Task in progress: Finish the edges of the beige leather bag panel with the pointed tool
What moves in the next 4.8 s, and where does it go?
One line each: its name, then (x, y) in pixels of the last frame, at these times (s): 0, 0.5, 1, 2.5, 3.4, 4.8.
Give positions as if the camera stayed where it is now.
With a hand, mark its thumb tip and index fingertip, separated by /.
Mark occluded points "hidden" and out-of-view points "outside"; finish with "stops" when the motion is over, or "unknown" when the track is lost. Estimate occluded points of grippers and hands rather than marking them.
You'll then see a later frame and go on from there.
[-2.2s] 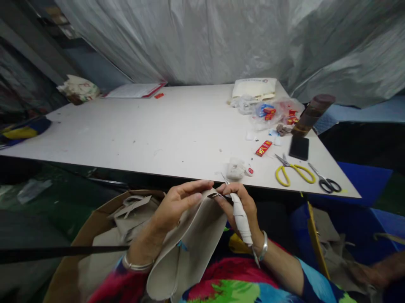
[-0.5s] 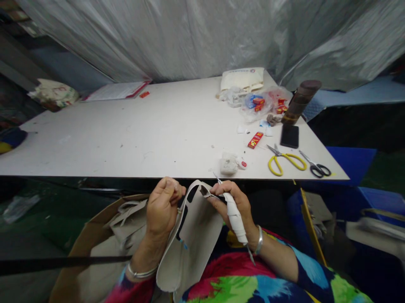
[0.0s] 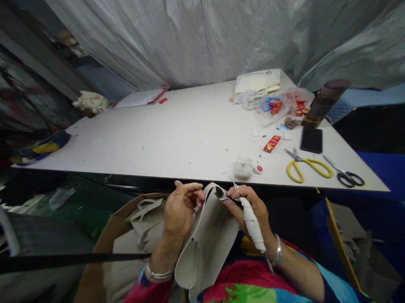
beige leather bag panel: (206, 240) (207, 240) (197, 245) (147, 224) (235, 229) (228, 235)
white-wrapped pointed tool: (252, 223) (252, 223) (250, 226) (294, 198) (276, 181) (266, 182)
left hand: (183, 180)/(200, 188) (192, 183)/(189, 201) (224, 209)/(228, 190) (168, 163)/(165, 168) (242, 195)/(242, 200) (242, 197)/(241, 200)
right hand: (226, 201)/(231, 201) (227, 202)/(232, 201) (227, 203)/(231, 203) (272, 181)/(266, 180) (256, 172)/(258, 173) (249, 181)/(249, 187)

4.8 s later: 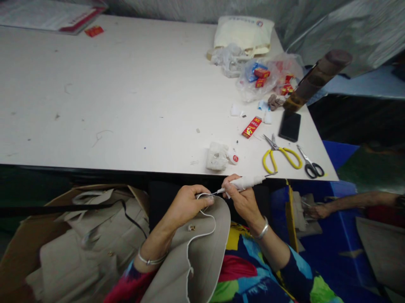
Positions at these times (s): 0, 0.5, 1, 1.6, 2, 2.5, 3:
white-wrapped pointed tool: (244, 183) (238, 180) (256, 183) (239, 181) (239, 179) (235, 179) (229, 176)
left hand: (213, 201)/(211, 200) (218, 205)/(214, 205) (208, 196)/(204, 197) (206, 195)/(203, 196) (202, 197)/(201, 197) stops
right hand: (224, 183)/(223, 188) (221, 184)/(224, 193) (234, 176)/(232, 177) (221, 172)/(222, 169) (221, 171)/(223, 169) (215, 184)/(215, 187) (208, 183)/(210, 187)

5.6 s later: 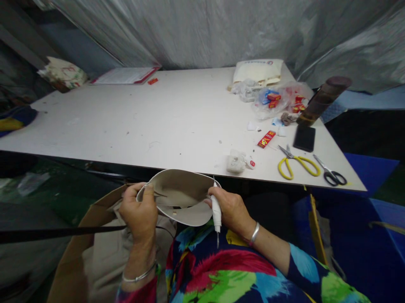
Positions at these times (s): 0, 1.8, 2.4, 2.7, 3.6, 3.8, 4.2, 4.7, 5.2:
beige leather bag panel: (180, 196) (177, 225) (180, 242) (189, 235) (177, 230) (210, 225) (217, 216) (217, 215) (214, 219)
white-wrapped pointed tool: (216, 212) (245, 217) (234, 222) (234, 213) (278, 181) (272, 179) (266, 177) (256, 175) (264, 173)
left hand: (150, 184)/(147, 185) (142, 246)/(134, 249) (197, 211)/(208, 194) (212, 201)/(219, 190) (198, 172)/(193, 173) (224, 181)/(220, 183) (228, 184)/(227, 187) stops
right hand: (208, 200)/(208, 196) (216, 200)/(228, 191) (207, 207)/(215, 201) (214, 196)/(220, 191) (259, 167)/(255, 169) (252, 169)/(254, 169) (247, 168)/(248, 168) (240, 167)/(241, 166) (245, 171)/(243, 177)

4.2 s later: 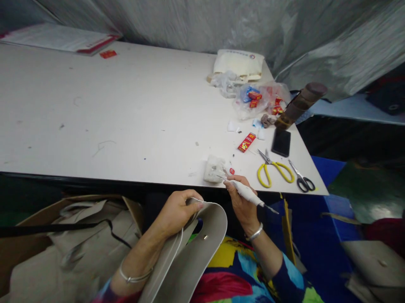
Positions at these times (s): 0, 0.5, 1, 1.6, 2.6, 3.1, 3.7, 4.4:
beige leather bag panel: (189, 251) (189, 248) (185, 256) (185, 261) (182, 248) (179, 250) (178, 254) (178, 259)
white-wrapped pointed tool: (247, 194) (237, 191) (246, 191) (237, 199) (245, 194) (235, 188) (234, 195) (223, 187)
left hand: (204, 204)/(203, 206) (205, 202)/(204, 204) (205, 206)/(205, 207) (206, 209)/(207, 211) (193, 195)/(189, 194) (192, 197)/(187, 195) (191, 203)/(188, 202) (192, 203)/(189, 202)
right hand: (227, 183)/(227, 181) (219, 181)/(220, 179) (224, 189)/(222, 195) (214, 198)/(215, 203) (226, 182)/(225, 182) (218, 180)/(219, 180) (212, 195)/(210, 198) (202, 191)/(201, 195)

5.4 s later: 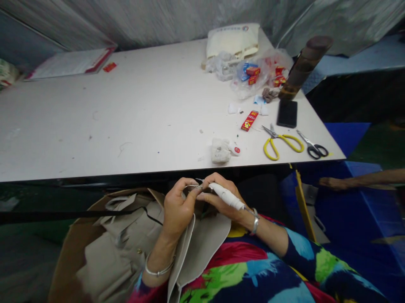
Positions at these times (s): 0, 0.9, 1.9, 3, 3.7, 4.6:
beige leather bag panel: (197, 242) (187, 242) (191, 231) (203, 220) (207, 225) (209, 223)
white-wrapped pointed tool: (227, 196) (235, 205) (235, 204) (246, 200) (249, 206) (250, 207)
left hand: (198, 187)/(198, 187) (150, 209)/(156, 199) (171, 273)/(174, 262) (186, 262)/(185, 275) (192, 261)/(193, 271) (194, 258)/(195, 271)
right hand: (197, 196)/(203, 190) (206, 198)/(212, 200) (207, 197)/(213, 196) (221, 192)/(225, 191) (223, 195)/(227, 195) (223, 195)/(229, 199)

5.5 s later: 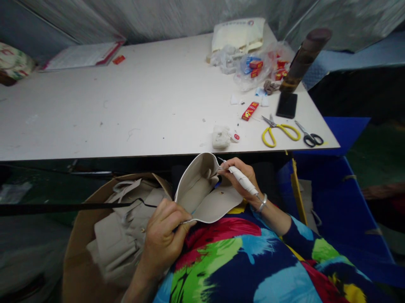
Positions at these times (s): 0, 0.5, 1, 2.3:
beige leather bag panel: (206, 190) (206, 188) (201, 183) (210, 175)
white-wrapped pointed tool: (243, 181) (242, 178) (239, 195) (214, 220)
left hand: (192, 216)/(193, 224) (190, 214)/(192, 222) (189, 209)/(189, 216) (184, 203)/(186, 208)
right hand: (219, 173)/(223, 171) (221, 169)/(225, 168) (209, 186)/(212, 184) (188, 212)/(194, 205)

